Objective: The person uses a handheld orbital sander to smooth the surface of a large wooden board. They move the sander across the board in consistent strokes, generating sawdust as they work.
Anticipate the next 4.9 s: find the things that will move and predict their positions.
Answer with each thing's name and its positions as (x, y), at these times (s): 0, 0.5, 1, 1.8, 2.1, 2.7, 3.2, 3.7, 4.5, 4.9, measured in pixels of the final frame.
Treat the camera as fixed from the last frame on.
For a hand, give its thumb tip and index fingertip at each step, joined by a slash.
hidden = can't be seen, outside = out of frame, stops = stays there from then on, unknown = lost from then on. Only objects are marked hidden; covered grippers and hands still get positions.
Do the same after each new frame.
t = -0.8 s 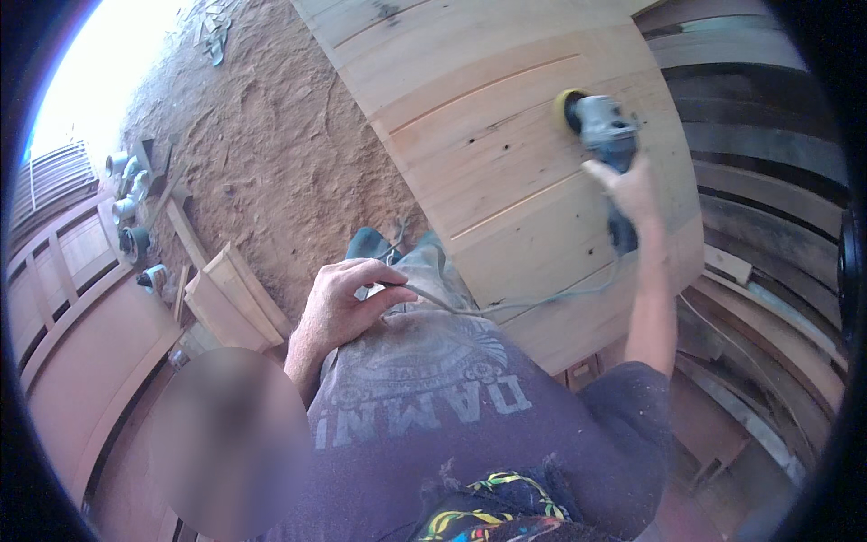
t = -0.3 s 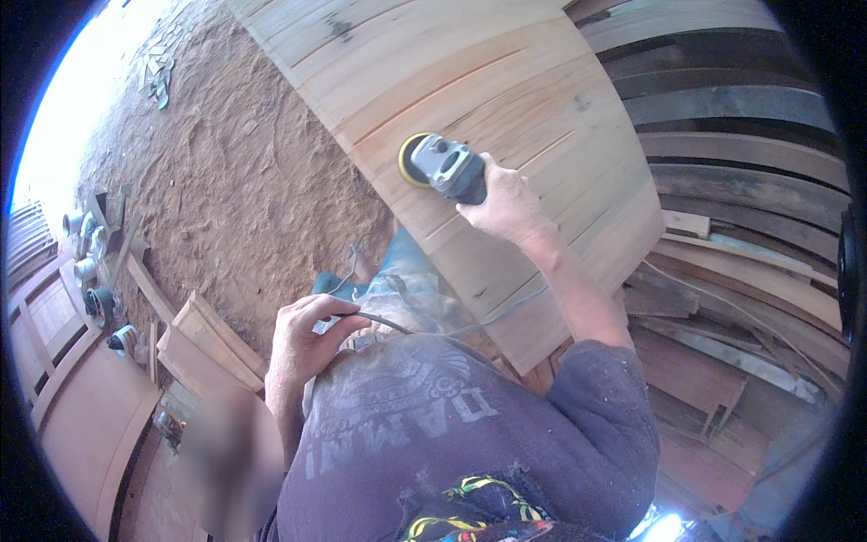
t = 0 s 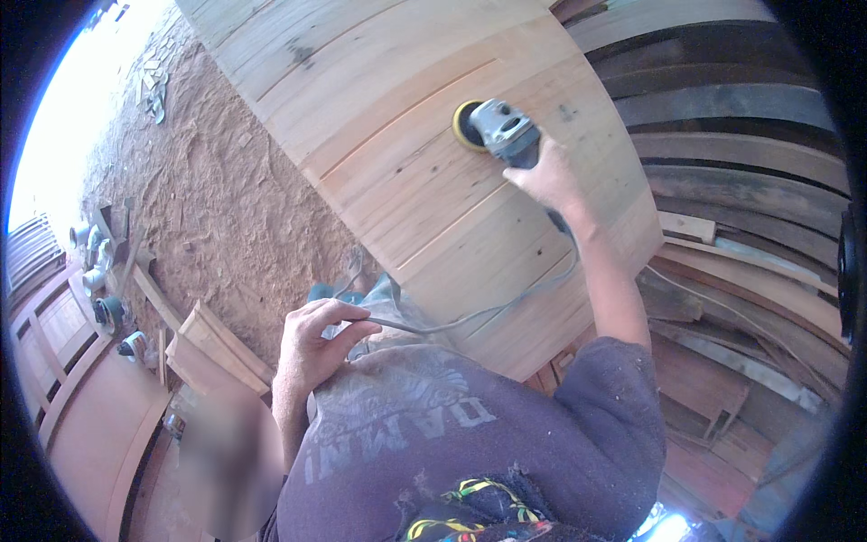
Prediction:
blue-grey sander with yellow disc: (516, 144) (603, 90) (514, 163) (556, 140) (609, 112) (451, 245) (532, 184) (621, 117) (504, 156) (431, 103)
grey power cord: (470, 317) (537, 252) (467, 343) (520, 292) (546, 256) (419, 351) (490, 329) (557, 254) (404, 286) (344, 251)
left hand: (376, 329)/(363, 317) (425, 316)/(412, 302) (382, 341)/(369, 329) (407, 314)/(395, 301) (427, 308)/(416, 295) (370, 339)/(357, 326) (396, 325)/(384, 310) (441, 299)/(432, 282) unknown
right hand: (510, 167)/(522, 145) (590, 106)/(599, 95) (505, 198)/(519, 168) (552, 164)/(563, 147) (598, 128)/(607, 120) (466, 266)/(477, 231) (535, 208)/(545, 180) (611, 138)/(619, 130) (488, 140)/(490, 145) (418, 78)/(421, 87)

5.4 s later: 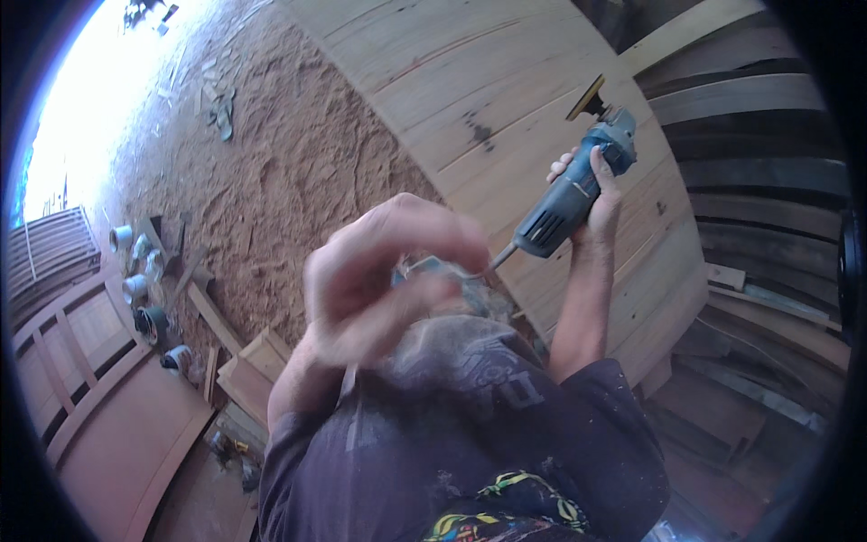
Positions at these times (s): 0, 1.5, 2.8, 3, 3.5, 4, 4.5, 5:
blue-grey sander with yellow disc: (587, 173) (574, 134) (612, 88) (597, 77) (477, 127) (623, 72) (432, 139) (558, 81)
grey power cord: (499, 259) (507, 252) (531, 204) (519, 202) (458, 239) (547, 164) (449, 235) (515, 182)
left hand: (476, 332)/(479, 218) (391, 248)/(384, 243) (406, 231)/(402, 221) (390, 234)/(386, 224) (352, 224)/(354, 209) (424, 186)/(418, 177) (370, 209)/(368, 197) (384, 199)/(379, 187)
right hand: (597, 151)/(576, 154) (573, 153)/(581, 148) (600, 101)/(609, 99) (582, 94)/(595, 95) (490, 145)/(497, 124) (609, 84)/(618, 83) (455, 159)/(461, 134) (555, 102)/(563, 88)

